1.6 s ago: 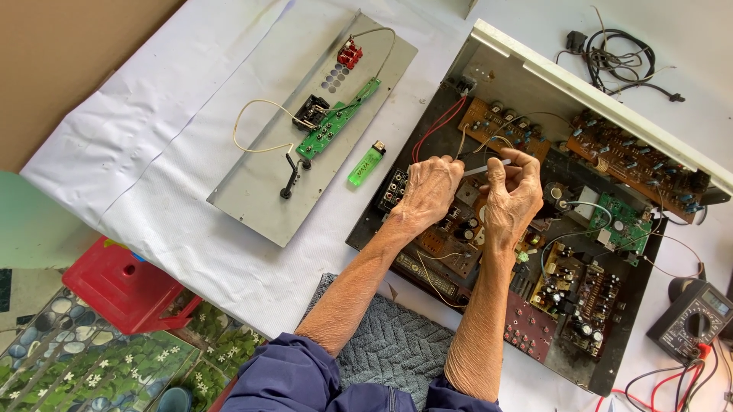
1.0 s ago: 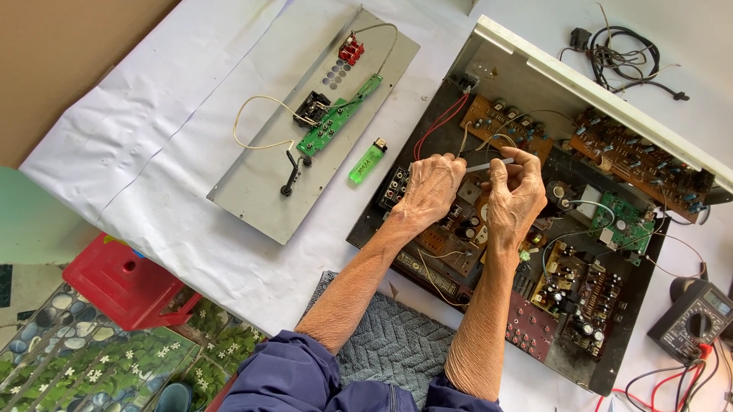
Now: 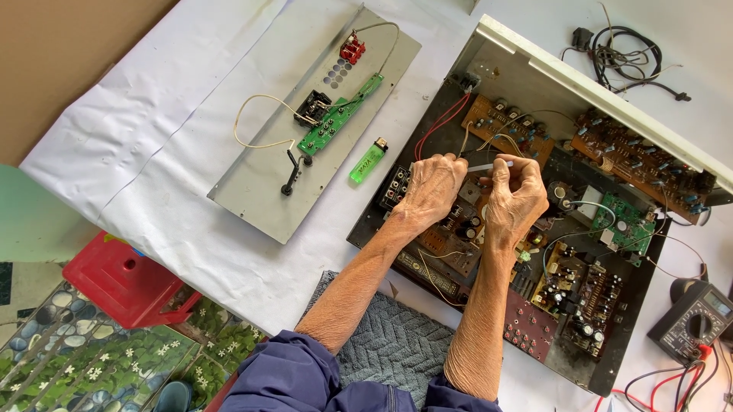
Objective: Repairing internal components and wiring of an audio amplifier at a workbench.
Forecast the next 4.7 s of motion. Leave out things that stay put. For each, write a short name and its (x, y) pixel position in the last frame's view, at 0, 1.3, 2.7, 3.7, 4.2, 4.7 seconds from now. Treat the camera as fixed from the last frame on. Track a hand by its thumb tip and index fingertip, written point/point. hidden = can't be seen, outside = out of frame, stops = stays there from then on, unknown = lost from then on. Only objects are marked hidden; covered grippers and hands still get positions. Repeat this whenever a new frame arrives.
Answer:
thin white flat stick tool: (489, 167) (493, 167) (507, 164) (490, 168) (493, 167) (501, 167)
left hand: (444, 185)/(455, 178) (446, 187)/(455, 179) (447, 188)/(455, 180) (455, 168)/(460, 168) (468, 126)/(478, 127) (463, 129)/(459, 120)
right hand: (501, 159)/(499, 158) (506, 157)/(505, 160) (528, 149)/(529, 160) (505, 157)/(505, 162) (509, 158)/(508, 158) (511, 157)/(510, 159)

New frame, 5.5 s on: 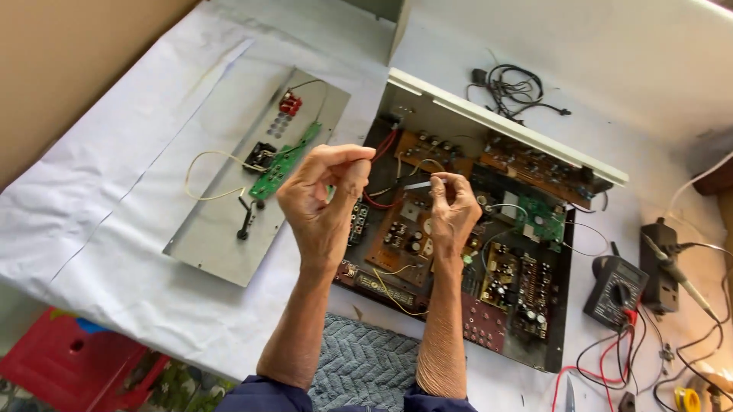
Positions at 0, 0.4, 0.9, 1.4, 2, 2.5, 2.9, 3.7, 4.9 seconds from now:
thin white flat stick tool: (423, 184) (418, 187) (420, 184) (423, 185) (435, 181) (437, 181) (442, 180) (447, 179) (421, 186)
left hand: (368, 158)/(368, 150) (367, 157)/(369, 151) (303, 139)/(305, 129) (319, 142)/(319, 129) (330, 144)/(332, 132) stops
right hand: (435, 179)/(434, 177) (430, 182)/(428, 178) (431, 183)/(428, 177) (431, 176)/(435, 177) (447, 171)/(449, 177) (450, 171)/(452, 176) (456, 173)/(459, 177) (466, 173)/(466, 176) (432, 180)/(432, 180)

